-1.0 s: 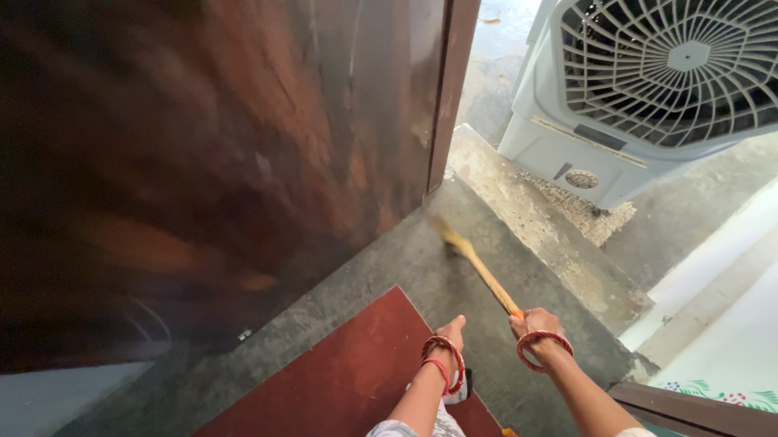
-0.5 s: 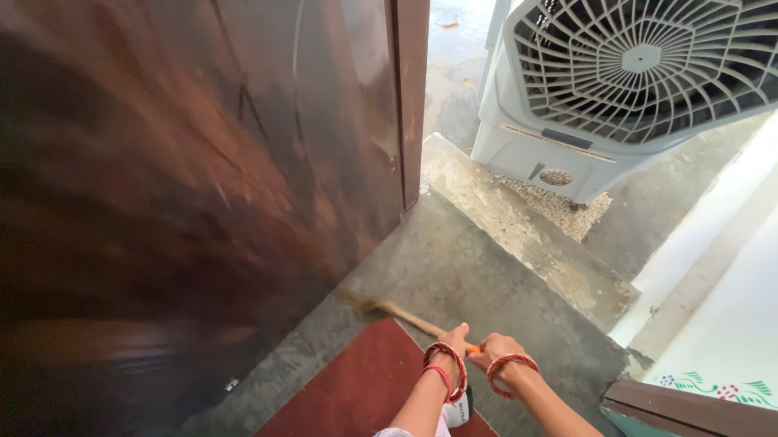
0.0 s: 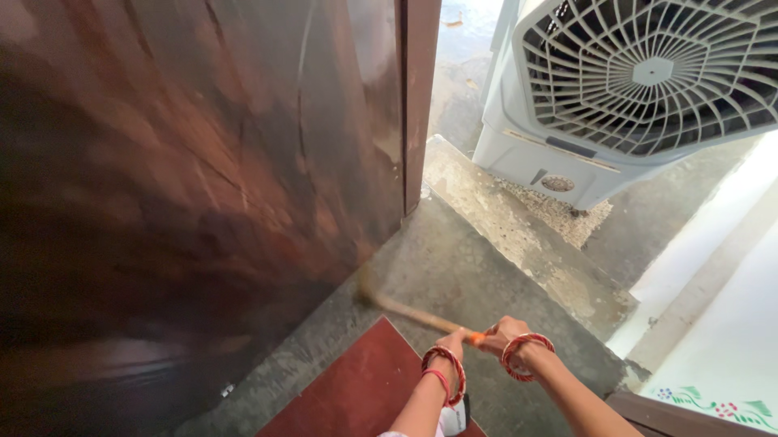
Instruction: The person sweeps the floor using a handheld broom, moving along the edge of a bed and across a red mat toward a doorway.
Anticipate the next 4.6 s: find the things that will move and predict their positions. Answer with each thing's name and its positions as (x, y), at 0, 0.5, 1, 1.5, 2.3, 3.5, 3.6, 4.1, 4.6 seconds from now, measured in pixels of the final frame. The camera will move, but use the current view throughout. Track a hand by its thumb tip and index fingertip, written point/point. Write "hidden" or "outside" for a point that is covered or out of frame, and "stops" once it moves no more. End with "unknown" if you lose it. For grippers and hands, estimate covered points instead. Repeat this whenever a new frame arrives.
straw hand broom with orange handle: (421, 317) (439, 274) (381, 304) (406, 265) (421, 264) (396, 315) (409, 298) (304, 379) (303, 372)
left hand: (462, 329)/(460, 345) (454, 317)/(450, 335) (441, 310)/(440, 328) (420, 306)/(415, 319) (416, 313)/(409, 326) (419, 333)/(415, 344) (406, 332)/(406, 343) (347, 368)/(358, 380) (309, 403)/(326, 412)
right hand: (474, 342)/(486, 342) (472, 318)/(479, 321) (435, 321)/(449, 323) (436, 307)/(446, 311) (440, 311)/(450, 312) (434, 362)/(442, 354) (435, 357)/(445, 351) (376, 398)/(386, 396) (337, 410)/(352, 413)

